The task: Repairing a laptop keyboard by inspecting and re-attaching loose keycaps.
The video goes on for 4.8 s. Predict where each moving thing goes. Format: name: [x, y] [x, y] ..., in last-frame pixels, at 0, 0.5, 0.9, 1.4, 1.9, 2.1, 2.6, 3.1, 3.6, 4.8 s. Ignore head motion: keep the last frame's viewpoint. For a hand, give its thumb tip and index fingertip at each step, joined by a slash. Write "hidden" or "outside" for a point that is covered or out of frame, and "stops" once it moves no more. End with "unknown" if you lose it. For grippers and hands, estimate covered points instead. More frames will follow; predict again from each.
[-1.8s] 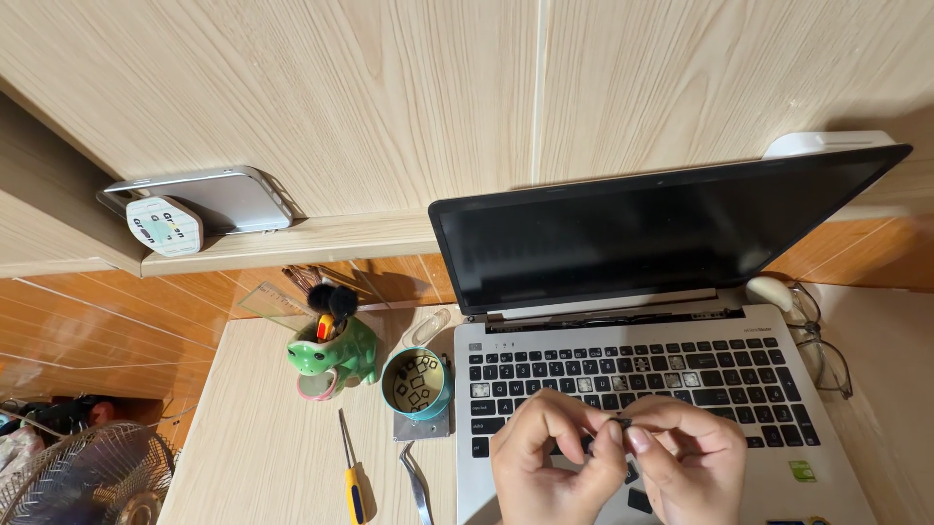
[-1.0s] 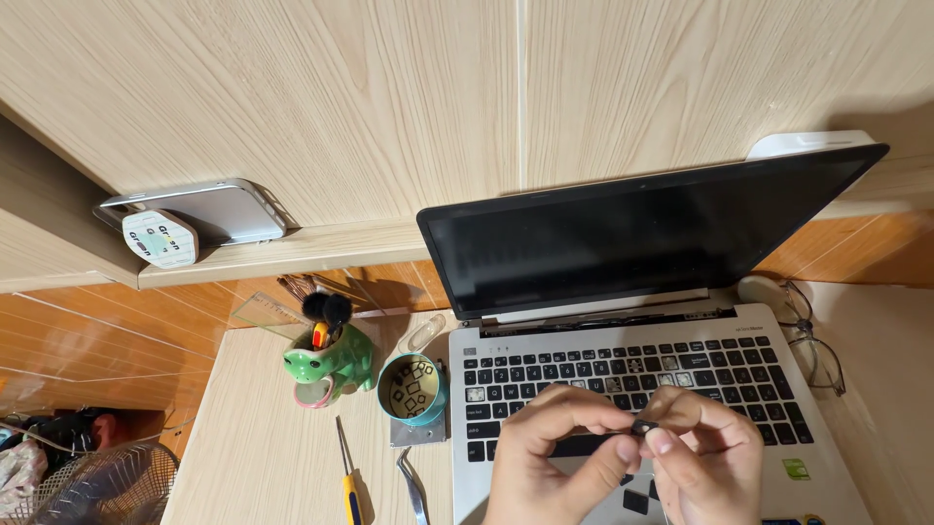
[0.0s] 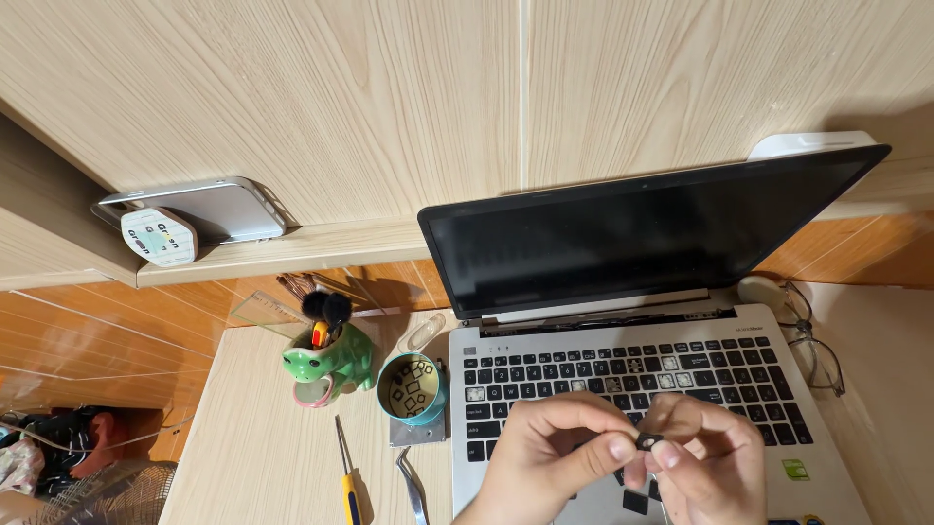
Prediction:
black square key hinge frame: [648, 440] [643, 438] [635, 444] [628, 456] [621, 441] [636, 451] [624, 442] [637, 446] [629, 455] [623, 433]
left hand: [624, 448]/[634, 444] [624, 449]/[629, 438] [614, 454]/[615, 445] [611, 465]/[600, 453] [611, 442]/[595, 434] [619, 469]/[617, 451] [619, 438]/[598, 436] [613, 451]/[620, 450] [610, 458]/[606, 453] [607, 440]/[598, 437]
right hand: [656, 448]/[665, 458] [653, 445]/[658, 450] [642, 451]/[650, 457] [633, 463]/[650, 456] [626, 450]/[639, 442] [646, 457]/[664, 462] [629, 455]/[644, 453] [646, 449]/[662, 466] [656, 462]/[641, 455] [637, 446]/[636, 427]

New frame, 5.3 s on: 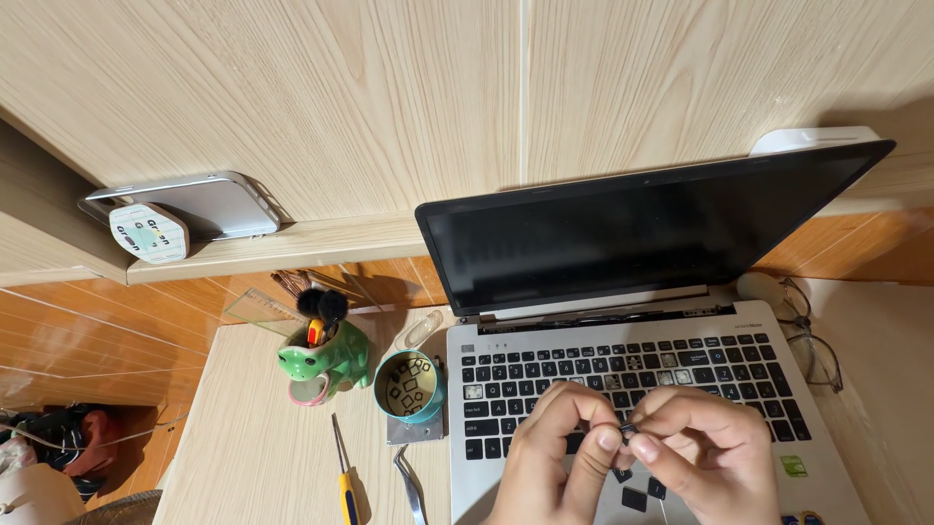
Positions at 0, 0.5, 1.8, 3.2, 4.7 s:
black square key hinge frame: [628, 430] [622, 435] [528, 472] [513, 476] [522, 499]
metal tweezers: [409, 484] [409, 484] [409, 484] [407, 499] [394, 499]
left hand: [618, 428]/[606, 430] [615, 434]/[601, 432] [519, 467]/[514, 464] [420, 494]/[415, 466] outside/[480, 503]
right hand: [637, 442]/[637, 442] [635, 450]/[638, 441] [581, 482]/[578, 467] [533, 482]/[527, 458] [530, 504]/[529, 493]

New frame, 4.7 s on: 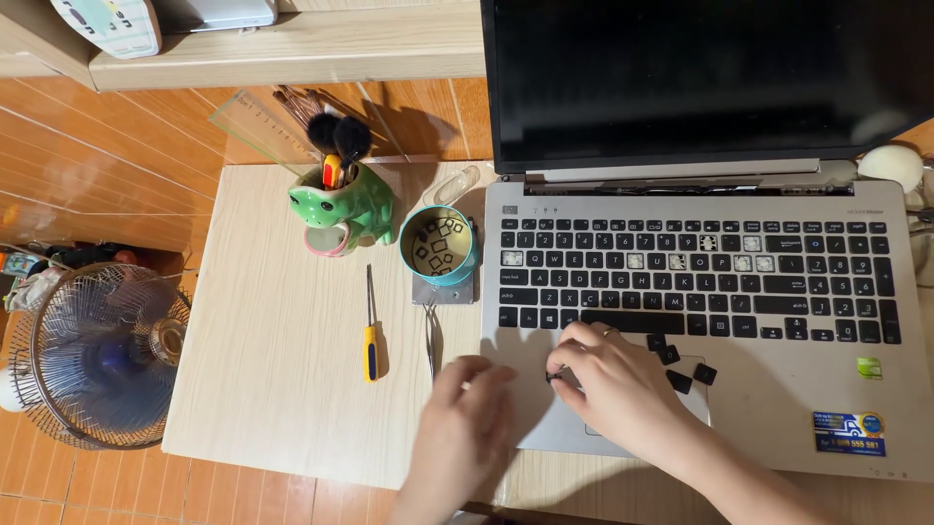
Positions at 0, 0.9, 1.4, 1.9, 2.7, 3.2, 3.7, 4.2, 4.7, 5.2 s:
black square key hinge frame: [552, 376] [612, 348] [706, 325] [815, 339] [858, 387] [816, 373] [798, 365] [752, 348] [745, 318] [744, 317]
small black inner hinge clip: hidden hidden [677, 314] [687, 321] [711, 323] [717, 345] [750, 364] [768, 355] [729, 319] [728, 333]
left hand: [503, 402]/[508, 375] [609, 353]/[602, 345] [685, 323]/[668, 312] [705, 331]/[681, 323] [696, 329]/[721, 299] [696, 347]/[703, 325] [724, 361]/[687, 336] [747, 363]/[719, 332] [749, 327]/[722, 303] [746, 346]/[726, 316]
right hand: [560, 382]/[560, 371] [626, 365]/[621, 346] [709, 345]/[725, 290] [832, 366]/[781, 317] [873, 410]/[839, 362] [823, 414]/[810, 346] [797, 404]/[798, 333] [787, 343]/[758, 320] [745, 334]/[744, 310] [746, 333]/[723, 314]

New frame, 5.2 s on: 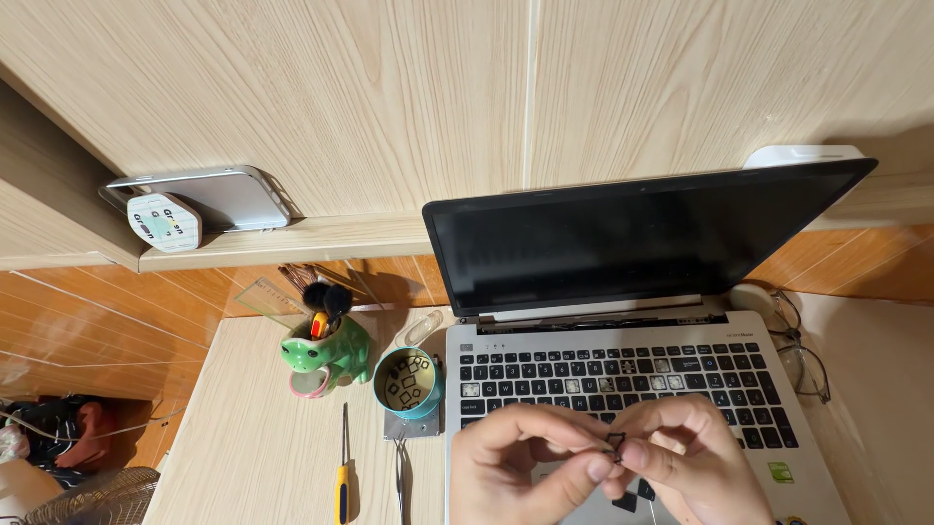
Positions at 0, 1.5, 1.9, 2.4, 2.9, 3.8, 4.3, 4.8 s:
black square key hinge frame: [616, 443] [615, 435] [612, 436] [615, 437] [620, 441] [614, 441] [627, 454] [635, 457]
left hand: [602, 469]/[589, 447] [604, 450]/[595, 443] [603, 455]/[595, 446] [605, 450]/[596, 444] [608, 451]/[596, 444] [609, 455]/[584, 443] [620, 464]/[599, 458] [624, 466]/[608, 462]
right hand: [635, 451]/[621, 436] [630, 446]/[626, 430] [631, 449]/[631, 432] [631, 449]/[629, 430] [639, 452]/[631, 433] [635, 456]/[632, 437] [644, 463]/[640, 444] [635, 466]/[643, 459]

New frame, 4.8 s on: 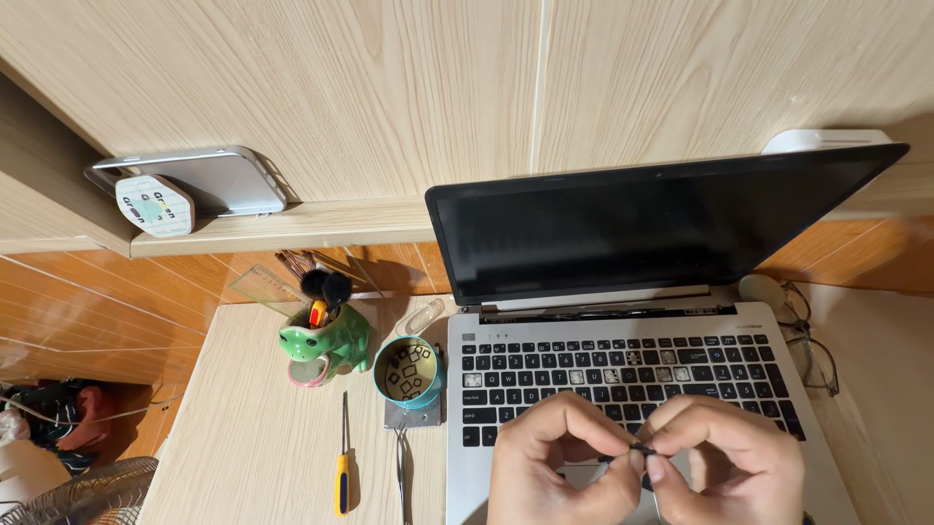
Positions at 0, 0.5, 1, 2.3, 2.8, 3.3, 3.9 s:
black square key hinge frame: [642, 449] [645, 455] [647, 457] [648, 425] [636, 441] [630, 430] [640, 434]
left hand: [632, 458]/[616, 454] [627, 457]/[593, 443] [628, 463]/[592, 452] [624, 440]/[624, 418] [621, 439]/[620, 444] [617, 434]/[610, 431] [630, 441]/[614, 436]
right hand: [642, 458]/[650, 451] [661, 464]/[657, 457] [658, 464]/[654, 458] [664, 436]/[653, 427] [656, 447]/[635, 441] [653, 442]/[641, 432] [645, 445]/[647, 432]

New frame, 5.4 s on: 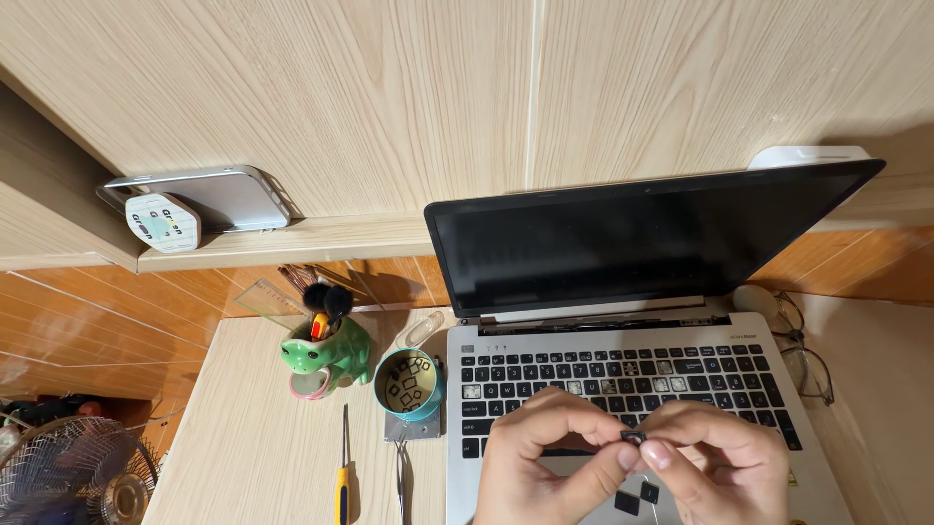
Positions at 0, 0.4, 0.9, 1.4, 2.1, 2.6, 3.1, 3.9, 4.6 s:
black square key hinge frame: [633, 436] [617, 428] [609, 408] [619, 405] [608, 404] [609, 416] [607, 414] [611, 420] [607, 422]
left hand: [631, 453]/[619, 435] [614, 442]/[600, 433] [601, 419]/[592, 404] [619, 422]/[603, 409] [573, 409]/[566, 405] [597, 426]/[598, 414] [596, 418]/[596, 412] [600, 429]/[596, 417] [599, 432]/[591, 423]
right hand: [648, 448]/[646, 441] [632, 432]/[633, 419] [625, 417]/[615, 400] [630, 416]/[630, 397] [628, 406]/[615, 400] [630, 408]/[615, 399] [621, 428]/[616, 413] [624, 437]/[619, 422] [614, 442]/[617, 418]

